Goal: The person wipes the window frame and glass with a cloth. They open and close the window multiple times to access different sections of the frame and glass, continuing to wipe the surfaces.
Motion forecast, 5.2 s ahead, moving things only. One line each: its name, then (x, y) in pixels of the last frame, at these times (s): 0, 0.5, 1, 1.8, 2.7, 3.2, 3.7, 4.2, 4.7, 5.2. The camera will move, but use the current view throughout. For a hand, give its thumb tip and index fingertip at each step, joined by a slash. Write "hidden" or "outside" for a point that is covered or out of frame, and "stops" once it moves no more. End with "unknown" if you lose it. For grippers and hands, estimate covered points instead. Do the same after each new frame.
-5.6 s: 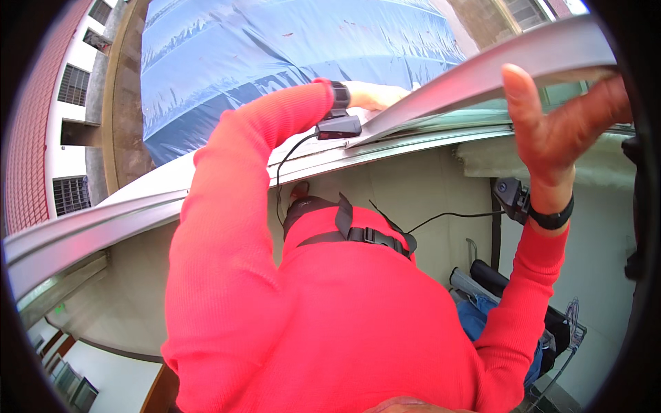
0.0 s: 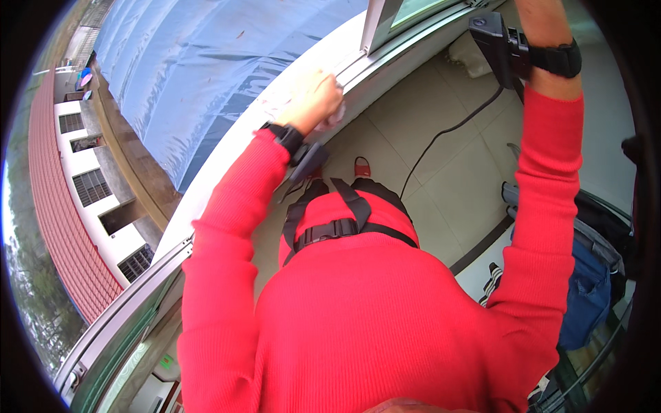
pale pink cloth: (315, 105) (211, 190) (217, 128) (281, 101) (296, 94) (203, 158) (212, 118) (243, 137) (235, 161) (272, 119)
left hand: (339, 98)/(335, 111) (202, 170)/(209, 162) (188, 123)/(188, 104) (283, 89)/(292, 82) (305, 126)/(301, 126) (182, 166)/(184, 177) (165, 132)/(165, 107) (169, 208)/(171, 193) (241, 264)/(241, 256) (254, 268)/(254, 260)

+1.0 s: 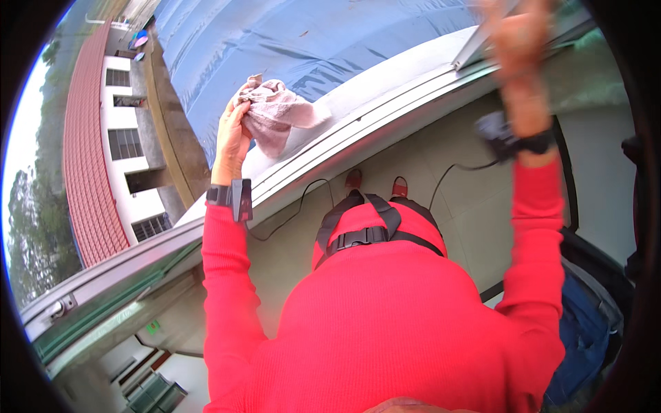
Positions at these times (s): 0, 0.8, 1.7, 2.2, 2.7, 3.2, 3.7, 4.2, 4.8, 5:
pale pink cloth: (275, 114) (344, 103) (357, 100) (251, 140) (277, 100) (300, 127) (283, 150) (330, 117) (277, 180) (270, 186)
left hand: (248, 101)/(251, 84) (349, 92)/(358, 87) (361, 132)/(356, 131) (229, 142)/(228, 153) (226, 102)/(232, 78) (209, 176)/(214, 164) (264, 251)/(265, 243) (275, 259)/(276, 251) (279, 251)/(281, 243) (288, 255)/(291, 248)

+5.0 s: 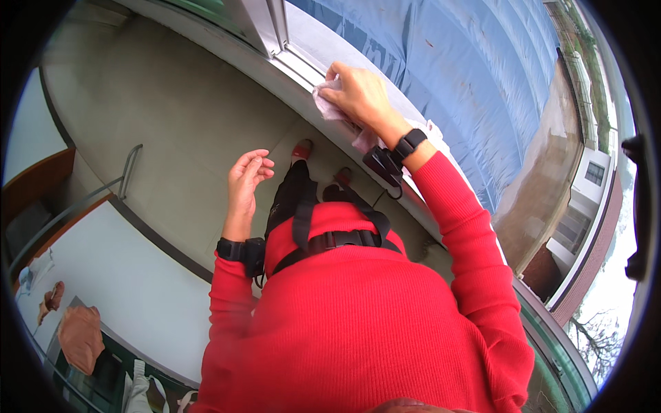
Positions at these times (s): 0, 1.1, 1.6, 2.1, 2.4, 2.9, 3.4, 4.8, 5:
pale pink cloth: (346, 112) (400, 158) (391, 119) (352, 89) (353, 93) (370, 87) (350, 87) (374, 84) (367, 68)
left hand: (258, 155)/(265, 153) (258, 154)/(265, 150) (257, 156)/(266, 153) (244, 171)/(251, 168) (253, 160)/(259, 157) (255, 164)/(261, 162) (259, 168)/(264, 165) (251, 183)/(257, 180) unknown
right hand: (324, 91)/(333, 78) (372, 139)/(381, 135) (361, 100)/(362, 85) (321, 72)/(327, 61) (317, 73)/(327, 63) (320, 72)/(318, 71) (311, 67)/(312, 65) (315, 71)/(319, 72) (300, 50)/(302, 53)

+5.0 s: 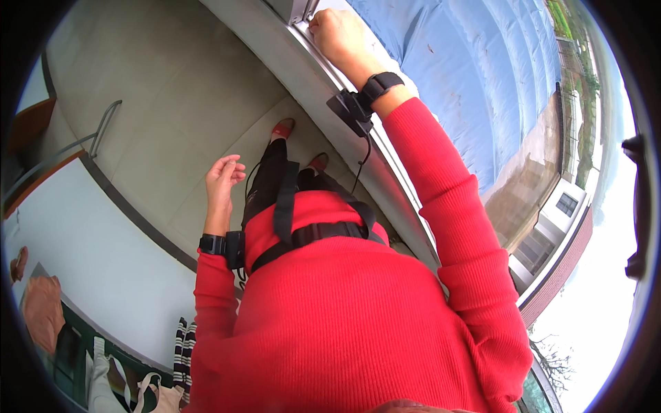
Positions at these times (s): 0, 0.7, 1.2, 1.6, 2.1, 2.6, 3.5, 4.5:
pale pink cloth: (382, 62) (413, 122) (510, 177) (517, 173) (466, 137) (443, 118) (401, 90) (403, 110)
right hand: (317, 28)/(318, 31) (388, 138)/(390, 142) (549, 166)/(541, 156) (574, 178)/(571, 162) (495, 151)/(490, 126) (466, 105)/(473, 80) (325, 51)/(318, 39) (350, 107)/(353, 89)

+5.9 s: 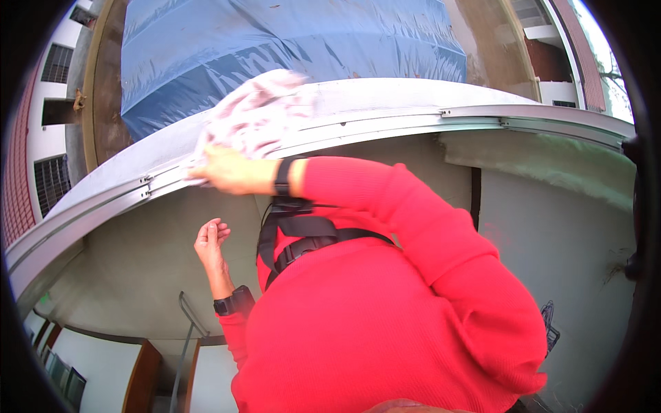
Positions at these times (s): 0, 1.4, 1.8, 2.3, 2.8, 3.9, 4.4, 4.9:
pale pink cloth: (253, 119) (319, 109) (248, 122) (299, 107) (325, 95) (357, 97) (280, 84) (392, 117)
left hand: (211, 222)/(216, 219) (225, 237)/(229, 233) (223, 232)/(228, 229) (210, 203)/(215, 199) (324, 115)/(322, 103) (370, 136)/(379, 130) (306, 64)/(310, 65) (414, 126)/(418, 126)
right hand: (215, 178)/(197, 171) (282, 153)/(265, 144) (204, 173)/(192, 171) (327, 143)/(313, 138) (341, 123)/(331, 102) (424, 180)/(422, 168) (422, 185)/(418, 176) (416, 189)/(414, 180)

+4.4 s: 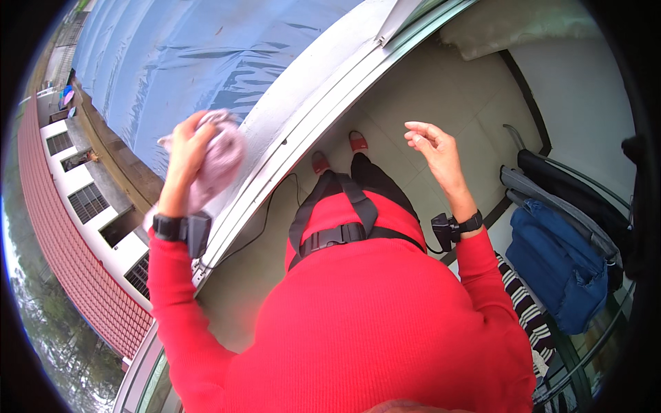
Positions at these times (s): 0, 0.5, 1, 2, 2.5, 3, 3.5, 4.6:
pale pink cloth: (212, 157) (331, 90) (251, 177) (232, 222) (265, 181) (301, 73) (278, 112) (301, 110)
left hand: (213, 127)/(222, 116) (360, 81)/(368, 73) (257, 198)/(262, 185) (203, 268)/(200, 261) (232, 270)/(228, 266) (232, 239)/(230, 244) (215, 243)/(219, 245) (204, 257)/(209, 248)
right hand: (415, 134)/(407, 125) (415, 141)/(408, 130) (392, 137)/(383, 127) (212, 237)/(195, 237) (265, 187)/(262, 184) (302, 55)/(285, 50) (279, 99)/(263, 93) (322, 120)/(302, 114)

